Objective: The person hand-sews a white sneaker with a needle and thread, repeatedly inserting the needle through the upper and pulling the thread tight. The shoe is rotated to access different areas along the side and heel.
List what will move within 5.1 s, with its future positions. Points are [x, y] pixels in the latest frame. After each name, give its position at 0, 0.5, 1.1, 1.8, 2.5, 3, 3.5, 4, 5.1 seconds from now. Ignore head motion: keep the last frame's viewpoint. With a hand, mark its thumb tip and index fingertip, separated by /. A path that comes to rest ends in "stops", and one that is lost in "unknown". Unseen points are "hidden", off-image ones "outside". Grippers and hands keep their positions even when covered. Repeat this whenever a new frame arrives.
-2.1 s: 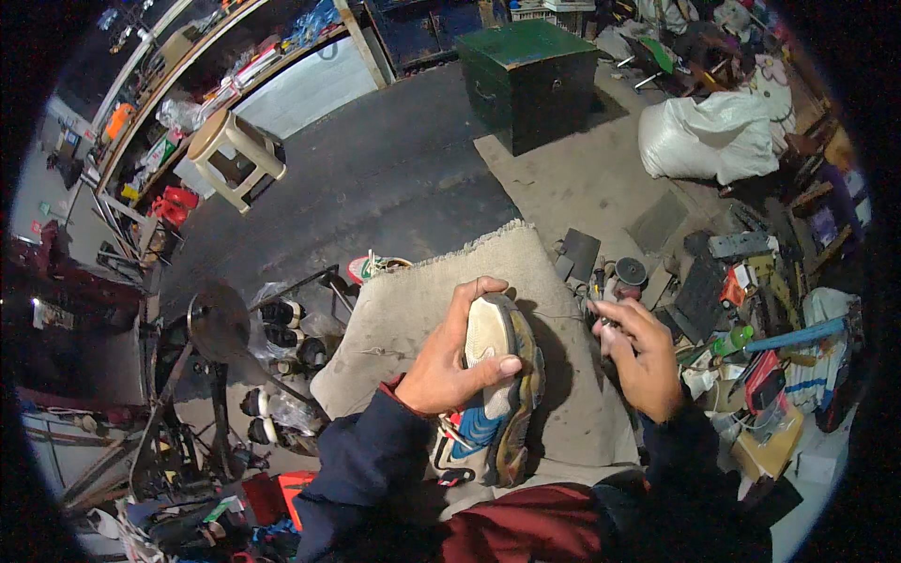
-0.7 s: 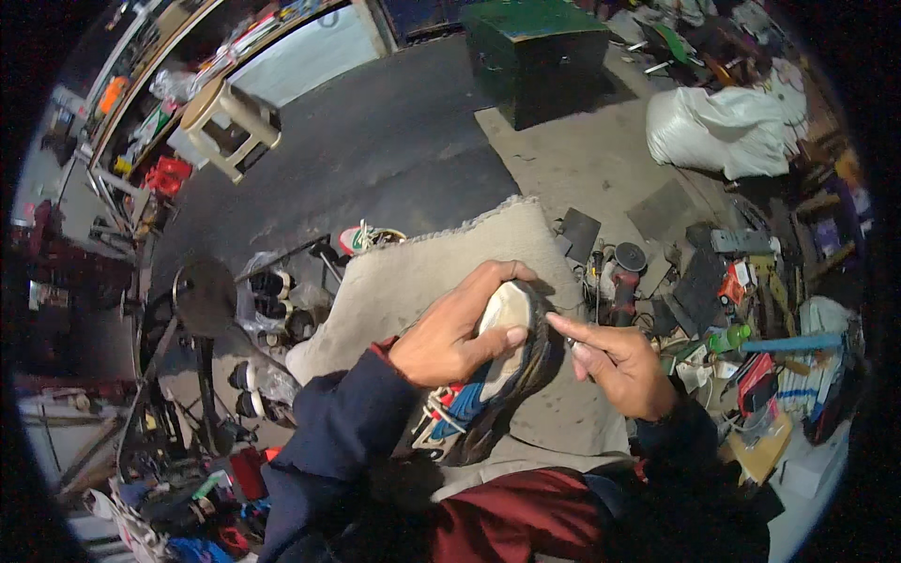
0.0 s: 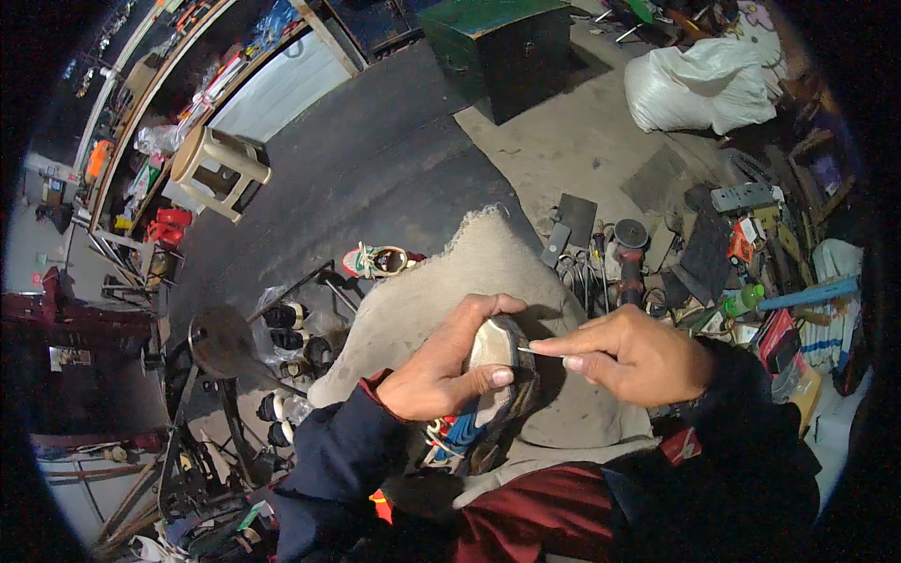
white sneaker with blue, red and yellow trim: [486, 394] [506, 408] [507, 378] [503, 370] [504, 364] [504, 365] [524, 348] [514, 351] [500, 347]
metal stitching awl needle: [539, 352] [536, 345] [534, 302] [561, 297] [566, 306] [557, 308] [585, 284] [575, 277] [613, 261]
left hand: [513, 377]/[516, 308] [521, 369]/[524, 309] [511, 331]/[491, 264] [373, 524]/[366, 521] [417, 484]/[420, 489] [459, 451]/[476, 416] [515, 368]/[536, 321] [505, 353]/[541, 325] [453, 345]/[491, 325]
right hand: [573, 365]/[539, 347] [565, 349]/[536, 340] [541, 306]/[533, 300] [572, 298]/[561, 294] [574, 306]/[563, 300] [567, 310]/[559, 308] [591, 279]/[587, 279] [575, 279]/[575, 275] [602, 245]/[613, 242]

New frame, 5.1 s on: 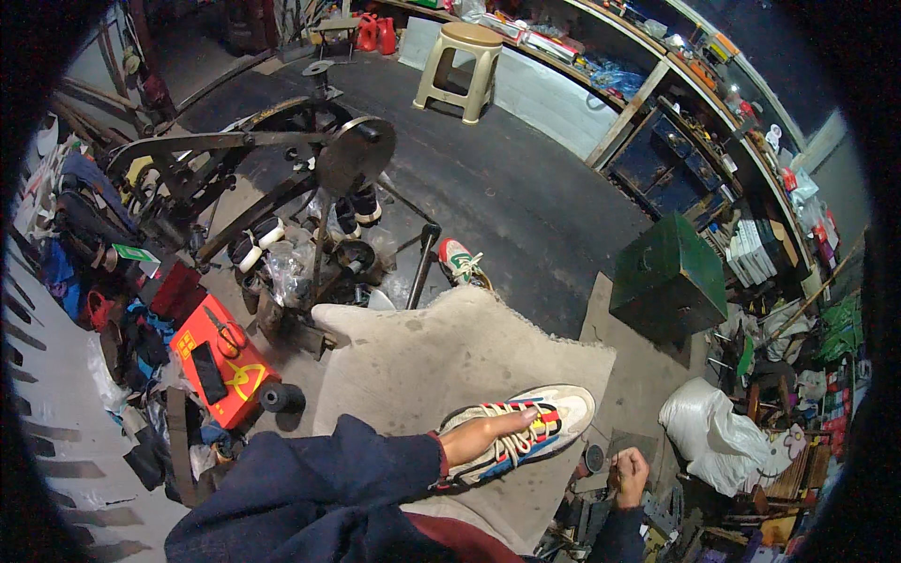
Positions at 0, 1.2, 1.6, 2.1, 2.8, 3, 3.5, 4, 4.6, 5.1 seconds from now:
white sneaker with blue, red and yellow trim: [515, 435] [461, 415] [468, 422] [468, 422] [468, 422] [468, 422] [468, 422] [454, 409] [459, 417] [452, 425]
metal stitching awl needle: [614, 463] [588, 422] [598, 433] [572, 444] [572, 428] [580, 422] [592, 420] [638, 424] [588, 422] [577, 420]
thin dark sewing thread: hidden hidden hidden [579, 425] [582, 405] [586, 397] [585, 396] hidden hidden hidden
left hand: [533, 411]/[550, 423] [260, 374]/[242, 389] [329, 360]/[331, 335] [570, 426]/[586, 427] [586, 402]/[579, 398] [587, 395]/[577, 394] [581, 390]/[578, 386] [389, 434]/[381, 428] [321, 373]/[327, 405] [255, 432]/[265, 457]
right hand: [624, 451]/[621, 455] [551, 417]/[578, 427] [589, 431]/[584, 437] [567, 463]/[570, 444] [569, 444]/[567, 429] [580, 434]/[576, 425] [588, 421]/[587, 415] [633, 416]/[613, 415] [555, 415]/[570, 429] [548, 412]/[560, 423]

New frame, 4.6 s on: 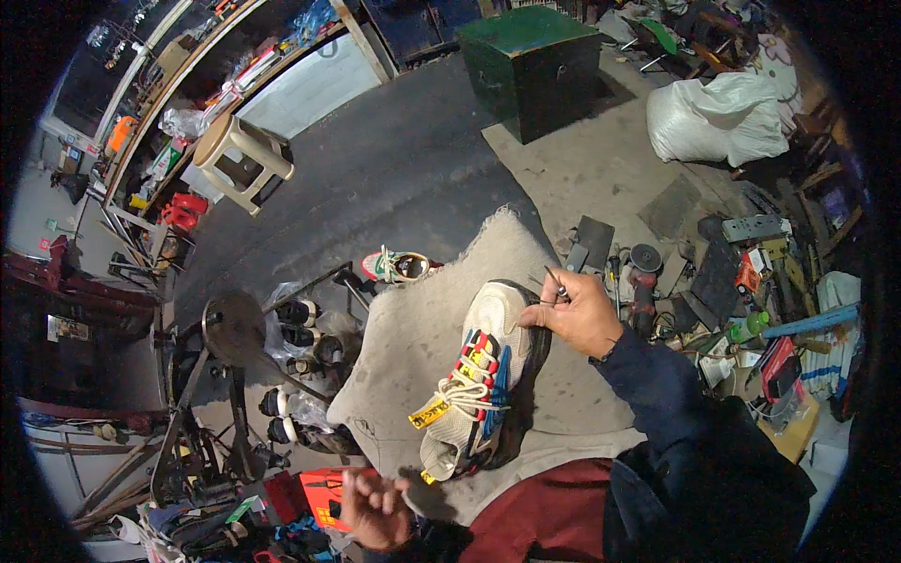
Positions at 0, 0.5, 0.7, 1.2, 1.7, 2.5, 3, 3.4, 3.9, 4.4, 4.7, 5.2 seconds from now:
white sneaker with blue, red and yellow trim: [481, 380] [484, 392] [476, 389] [482, 376] [481, 378] [500, 384] [497, 386] [511, 385] [493, 384] [488, 388] [503, 392] [506, 385]
metal stitching awl needle: [558, 286] [542, 298] [543, 296] [561, 334] [545, 340] [530, 318] [542, 323] [564, 337] [572, 341] [548, 341] [542, 329] [531, 324]
left hand: [338, 475]/[361, 489] [364, 535]/[385, 543] [352, 490]/[358, 485] [524, 345]/[492, 262] [517, 341]/[491, 267] [521, 342]/[507, 273] [519, 344]/[506, 276] [525, 344]/[520, 282] [510, 343]/[504, 281] [516, 352]/[503, 280] [528, 357]/[516, 280] [527, 351]/[512, 280]
right hand: [519, 318]/[550, 308] [506, 326]/[534, 315] [511, 324]/[537, 316] [567, 342]/[548, 309] [553, 353]/[529, 318] [560, 329]/[530, 314] [567, 327]/[529, 316] [580, 341]/[551, 327] [586, 351]/[561, 324] [573, 355]/[530, 323] [577, 340]/[544, 327] [561, 331]/[528, 319]

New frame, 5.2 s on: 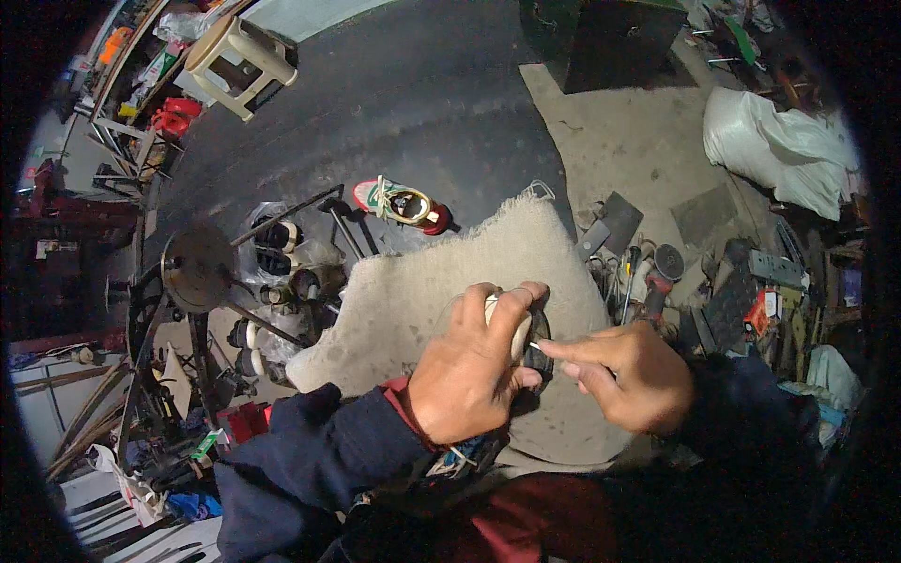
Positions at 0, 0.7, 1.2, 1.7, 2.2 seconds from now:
white sneaker with blue, red and yellow trim: [493, 383] [498, 397] [474, 401] [477, 401] [483, 410]
metal stitching awl needle: [543, 349] [560, 363] [543, 349] [585, 352] [595, 360]
left hand: [529, 374]/[534, 287] [534, 382]/[536, 295] [517, 381]/[510, 281] [283, 476]/[305, 483] [415, 448]/[395, 432]
right hand: [576, 367]/[542, 343] [579, 396]/[550, 355] [553, 357]/[536, 345] [597, 361]/[581, 346] [604, 372]/[588, 352]

